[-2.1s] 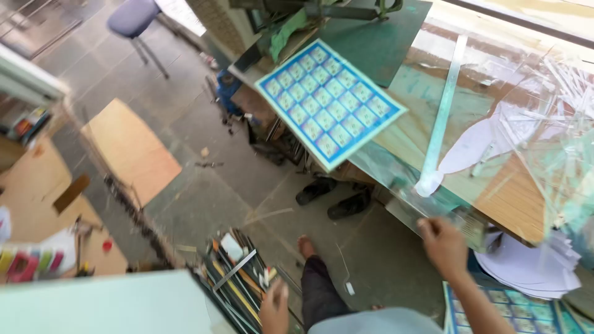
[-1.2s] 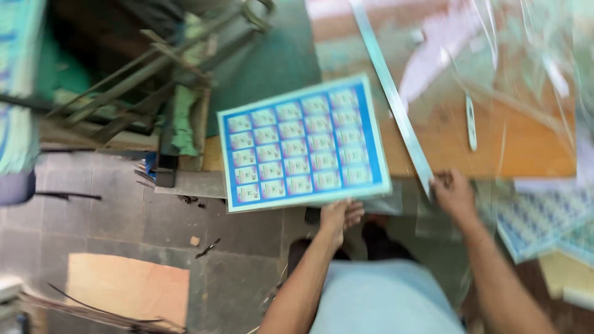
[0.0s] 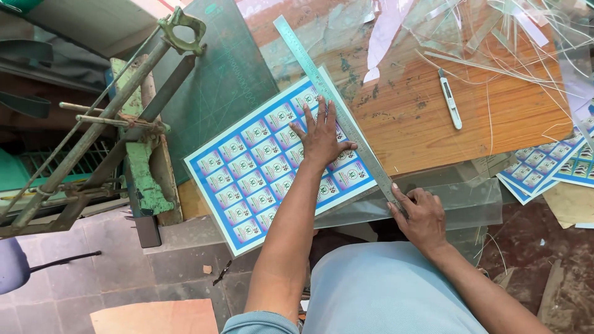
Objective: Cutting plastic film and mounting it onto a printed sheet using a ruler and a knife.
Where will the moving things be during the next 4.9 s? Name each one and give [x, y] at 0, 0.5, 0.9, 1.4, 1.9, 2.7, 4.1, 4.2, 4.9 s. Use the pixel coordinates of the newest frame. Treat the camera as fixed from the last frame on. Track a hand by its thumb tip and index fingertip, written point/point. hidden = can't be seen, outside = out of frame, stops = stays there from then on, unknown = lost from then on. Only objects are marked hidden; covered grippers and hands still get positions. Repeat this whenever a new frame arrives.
laminated blue printed label sheet: [283, 162] [279, 162] [280, 162] [281, 162] [280, 160] [263, 143] [245, 140] [246, 140] [260, 146]
white utility knife: [450, 99] [450, 99] [450, 99] [450, 99] [450, 99] [411, 110] [322, 83] [323, 84] [346, 119]
right hand: [391, 207]/[393, 187] [387, 211]/[390, 191] [386, 212]/[389, 192] [387, 211]/[389, 192] [388, 211]/[390, 191] [417, 126]/[426, 122] [325, 97]/[324, 80] [326, 97]/[325, 80] [352, 137]/[346, 118]

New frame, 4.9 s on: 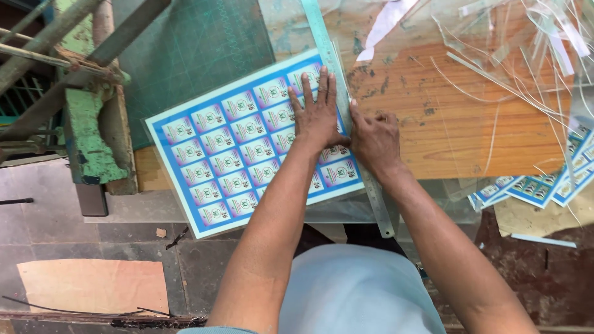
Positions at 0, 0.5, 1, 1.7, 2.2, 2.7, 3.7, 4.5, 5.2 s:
long steel ruler: [343, 98] [346, 107] [345, 112] [340, 101] [339, 101] [340, 103] [340, 100] [339, 98] [337, 113]
white utility knife: [355, 106] [379, 192] [387, 211] [443, 168] stops
narrow plastic film offcut: hidden hidden hidden [343, 77] [343, 77] [343, 80] [357, 74] [376, 34] [491, 28]
left hand: [351, 148]/[331, 74] [352, 153]/[330, 74] [351, 152]/[328, 75] [347, 153]/[324, 78] [348, 155]/[326, 80] [347, 153]/[326, 80] [349, 153]/[327, 79] [350, 153]/[327, 78] [345, 157]/[324, 85]
right hand: [356, 126]/[352, 103] [382, 215]/[380, 189] [391, 233]/[389, 208] [361, 113]/[372, 95] [364, 75]/[370, 73] [345, 93]/[353, 93] [365, 86]/[368, 92] [378, 21]/[386, 18] [421, 14]/[417, 12]

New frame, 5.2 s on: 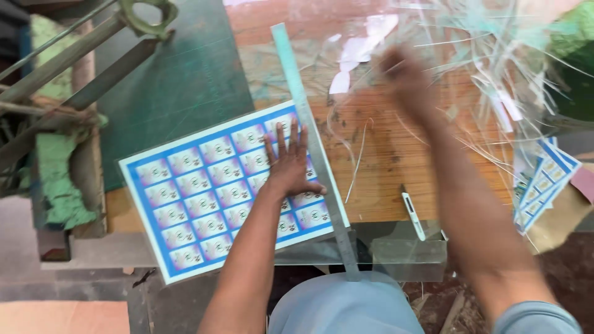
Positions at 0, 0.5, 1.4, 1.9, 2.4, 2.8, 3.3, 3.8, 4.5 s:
laminated blue printed label sheet: [232, 191] [238, 186] [239, 183] [239, 180] [232, 207] [232, 206] [207, 196] [242, 176] [265, 178]
long steel ruler: [316, 153] [316, 150] [314, 146] [312, 138] [301, 163] [296, 167] [319, 159] [322, 155] [313, 149]
narrow plastic film offcut: [454, 82] [506, 79] [531, 83] hidden hidden hidden hidden hidden hidden
left hand: [323, 195]/[303, 126] [324, 194]/[304, 125] [323, 194]/[301, 124] [323, 189]/[301, 119] [310, 202]/[278, 144] [187, 237]/[136, 247] [158, 278]/[158, 278] [290, 258]/[291, 255] [327, 287]/[332, 287]
right hand: [392, 69]/[389, 66] [511, 72]/[523, 71] [527, 86]/[532, 77] [482, 129]/[490, 127] [350, 208]/[352, 189] [334, 271]/[353, 242] [367, 261]/[373, 245] [356, 256]/[369, 236] [343, 246]/[358, 222]

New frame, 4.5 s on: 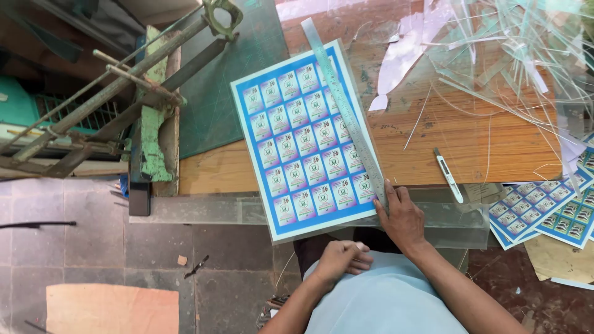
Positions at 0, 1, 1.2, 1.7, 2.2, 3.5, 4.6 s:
laminated blue printed label sheet: [307, 142] [304, 134] [303, 131] [304, 135] [305, 133] [303, 133] [300, 128]
left hand: [361, 245]/[366, 250] [344, 148]/[327, 128] [358, 119]/[337, 81] [357, 129]/[330, 83] [353, 126]/[333, 75] [353, 126]/[331, 76] [353, 129]/[324, 76]
right hand: [375, 203]/[387, 181] [382, 204]/[392, 187] [387, 209]/[392, 191] [389, 210]/[392, 192] [388, 211]/[391, 190] [388, 212]/[391, 191] [430, 184]/[444, 171]

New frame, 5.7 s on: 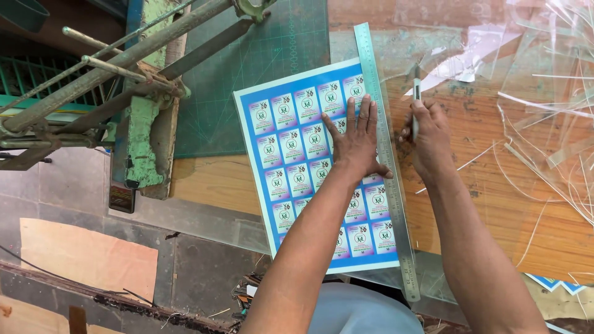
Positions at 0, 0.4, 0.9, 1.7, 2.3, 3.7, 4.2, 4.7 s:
laminated blue printed label sheet: [317, 167] [317, 165] [311, 162] [314, 162] [317, 167] [319, 164] [312, 180] [310, 181]
long steel ruler: [387, 162] [385, 160] [380, 150] [386, 161] [392, 172] [393, 178] [378, 164] [376, 165]
white utility knife: [417, 100] [378, 66] [372, 61] [388, 118] [406, 203] [426, 290] [486, 237] [486, 237]
long thin plastic film offcut: hidden hidden hidden hidden hidden hidden [419, 201] [468, 220]
left hand: [390, 181]/[371, 102] [391, 182]/[370, 104] [386, 183]/[369, 105] [380, 170]/[372, 103] [391, 181]/[374, 104] [390, 180]/[375, 101] [380, 182]/[353, 106] [379, 179]/[353, 105]
right hand: [418, 102]/[409, 105] [378, 77]/[382, 51] [374, 73]/[373, 52] [388, 139]/[390, 113] [403, 229]/[407, 202] [427, 320]/[433, 299] [431, 235]/[449, 229] [486, 229]/[484, 232]

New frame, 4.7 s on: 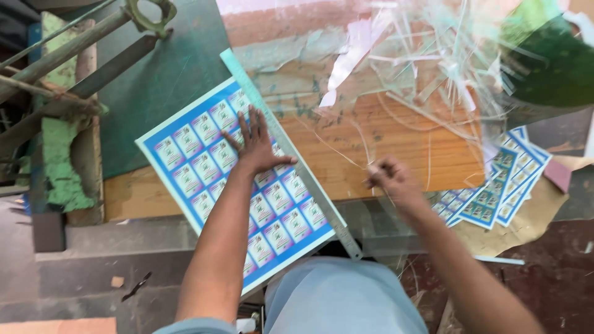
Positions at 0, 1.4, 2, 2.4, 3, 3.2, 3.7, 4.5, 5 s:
laminated blue printed label sheet: [239, 183] [233, 108] [246, 190] [251, 198] [218, 206] [217, 209] [219, 201] [237, 200] [232, 197]
long steel ruler: [291, 155] [261, 111] [288, 148] [291, 146] [299, 152] [307, 159] [321, 171] [307, 176] [299, 163]
left hand: [296, 165]/[257, 111] [259, 122]/[259, 116] [291, 153]/[249, 113] [215, 230]/[160, 244] [207, 273]/[211, 270] [226, 274]/[226, 268] [245, 257]/[242, 246] [299, 202]/[275, 170] [303, 168]/[273, 127]
right hand: [372, 169]/[374, 173] [478, 37]/[539, 4] [335, 213]/[342, 191] [351, 207]/[361, 204] [363, 218]/[373, 209] [368, 231]/[380, 225] [382, 252]/[395, 241] [352, 271]/[355, 236] [346, 252]/[354, 230]

